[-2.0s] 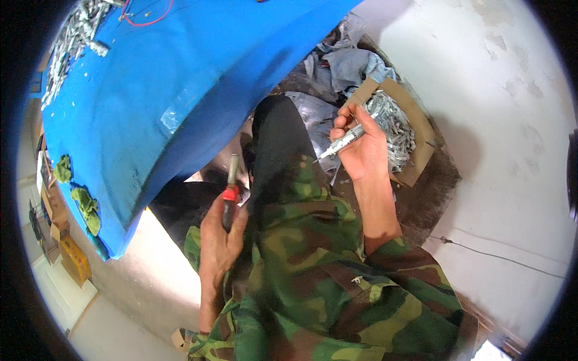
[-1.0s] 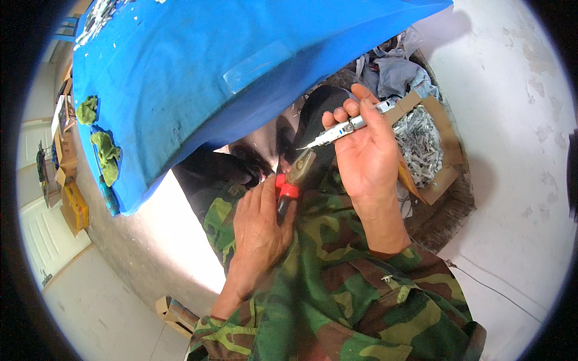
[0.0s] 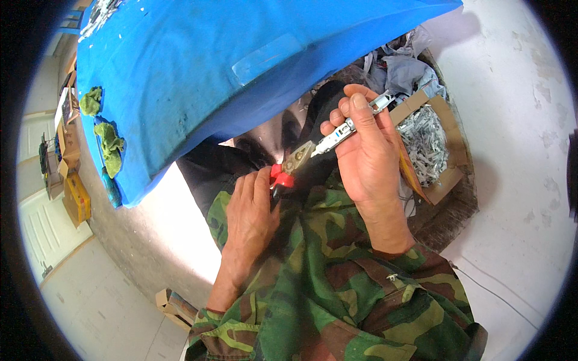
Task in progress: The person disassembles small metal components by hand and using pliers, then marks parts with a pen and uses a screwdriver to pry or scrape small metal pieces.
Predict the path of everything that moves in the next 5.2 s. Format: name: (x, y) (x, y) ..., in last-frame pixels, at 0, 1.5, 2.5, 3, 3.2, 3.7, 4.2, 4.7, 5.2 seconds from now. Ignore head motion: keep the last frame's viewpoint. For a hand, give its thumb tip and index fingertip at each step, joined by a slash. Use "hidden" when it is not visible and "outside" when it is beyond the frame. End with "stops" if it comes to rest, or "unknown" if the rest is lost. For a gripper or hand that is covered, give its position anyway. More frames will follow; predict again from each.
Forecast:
red and black pliers: (284, 175) (209, 167) (245, 176) (257, 174) (257, 174) (246, 176) (243, 178) (234, 180) (171, 142)
slim white and metal component: (350, 125) (298, 138) (291, 145) (288, 143) (289, 143) (284, 138) (283, 146) (284, 150) (289, 146)
left hand: (276, 194)/(269, 169) (226, 182)/(222, 176) (248, 195)/(237, 172) (254, 195)/(240, 166) (254, 194)/(242, 166) (251, 196)/(240, 174) (238, 198)/(229, 172) (234, 197)/(223, 173) (184, 158)/(165, 148)
right hand: (359, 99)/(350, 90) (298, 133)/(289, 112) (285, 146)/(281, 122) (283, 147)/(277, 125) (285, 150)/(280, 128) (285, 147)/(283, 120) (285, 150)/(281, 131) (289, 149)/(279, 136) (294, 145)/(280, 128)

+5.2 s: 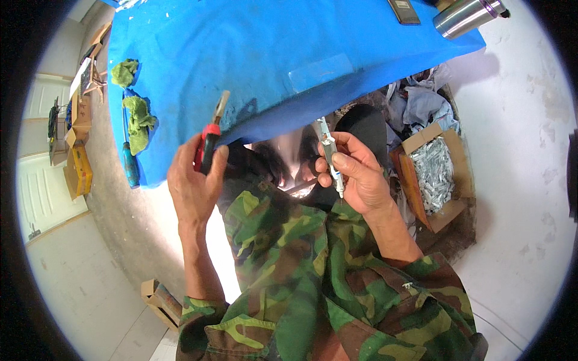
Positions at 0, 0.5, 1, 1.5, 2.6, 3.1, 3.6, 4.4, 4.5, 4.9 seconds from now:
red and black pliers: (211, 131) (190, 106) (193, 107) (193, 106) (197, 113) (193, 122) (196, 109) (192, 105) stops
slim white and metal component: (331, 156) (328, 142) (313, 129) (315, 122) (285, 60) (260, 63) (256, 59) (258, 65) (256, 66) (261, 72)
left hand: (222, 150)/(202, 136) (199, 121)/(176, 110) (201, 120)/(178, 111) (202, 118)/(179, 109) (205, 132)/(182, 118) (197, 135)/(178, 122) (195, 124)/(177, 114) (203, 114)/(186, 105) stops
right hand: (337, 156)/(324, 138) (340, 130)/(318, 125) (324, 123)/(304, 119) (323, 119)/(306, 110) (296, 68)/(288, 49) (274, 80)/(273, 55) (268, 77)/(263, 58) (269, 78)/(273, 58) (262, 89)/(266, 67) (252, 102)/(265, 106)

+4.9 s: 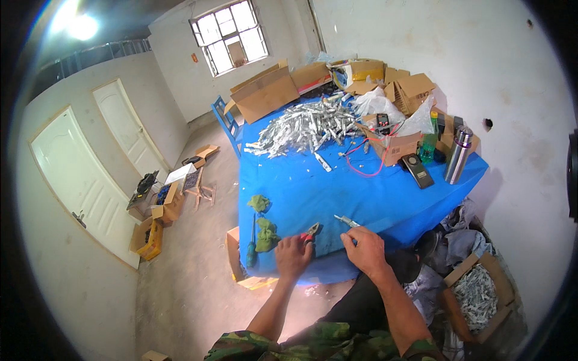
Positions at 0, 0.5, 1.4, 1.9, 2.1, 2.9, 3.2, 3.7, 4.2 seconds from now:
slim white and metal component: (350, 223) (349, 225) (352, 226) (351, 232) (348, 237) (344, 242) (343, 242) (347, 244) (346, 246)
teal-handled screwdriver: (253, 242) (253, 242) (253, 242) (253, 242) (253, 242) (246, 245) (243, 245) (305, 258) (302, 263)
left hand: (310, 244)/(299, 236) (303, 249)/(294, 240) (309, 247)/(298, 237) (306, 250)/(296, 238) (300, 249)/(289, 238) (251, 256)/(239, 248) (243, 256)/(238, 250) (297, 267)/(291, 257) (293, 272)/(289, 263)
right hand: (344, 236)/(350, 240) (350, 231)/(358, 221) (358, 233)/(360, 228) (357, 239)/(360, 234) (350, 249)/(354, 244) (350, 251)/(349, 253) (346, 250)/(346, 255) (351, 251)/(348, 258) (350, 253)/(347, 259)

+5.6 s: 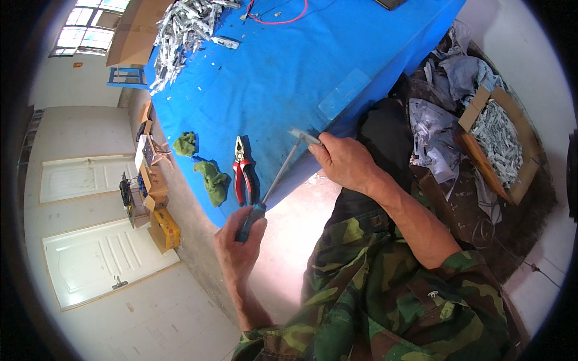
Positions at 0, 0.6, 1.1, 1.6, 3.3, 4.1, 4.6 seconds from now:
teal-handled screwdriver: (264, 202) (264, 202) (266, 205) (266, 206) (267, 210) stops
left hand: (260, 218)/(251, 208) (256, 214)/(256, 207) (265, 220)/(256, 211) (265, 222)/(255, 209) (262, 231)/(258, 213) (269, 232)/(263, 212) (267, 229)/(262, 211)

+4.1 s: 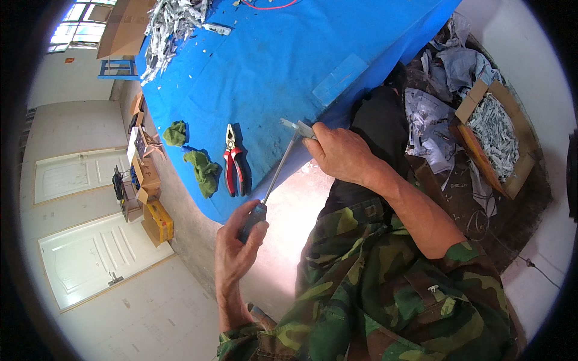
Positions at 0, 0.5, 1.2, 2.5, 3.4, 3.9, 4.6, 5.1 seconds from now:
left hand: (261, 223)/(255, 203) (259, 220)/(254, 201) (255, 222)/(249, 198) (253, 219)/(247, 199) (254, 213)/(249, 202) (258, 216)/(254, 204) stops

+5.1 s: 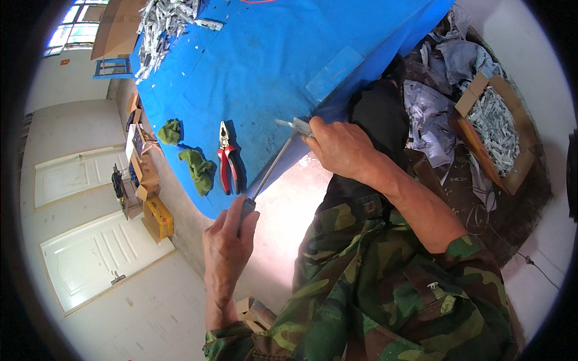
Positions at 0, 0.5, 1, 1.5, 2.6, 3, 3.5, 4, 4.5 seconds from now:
left hand: (253, 215)/(245, 200) (252, 212)/(248, 200) (249, 208)/(248, 199) (254, 214)/(246, 199) (248, 204)/(251, 200) (254, 212)/(246, 199) (251, 210)/(247, 198) (250, 207)/(251, 202) (254, 214)/(247, 200)

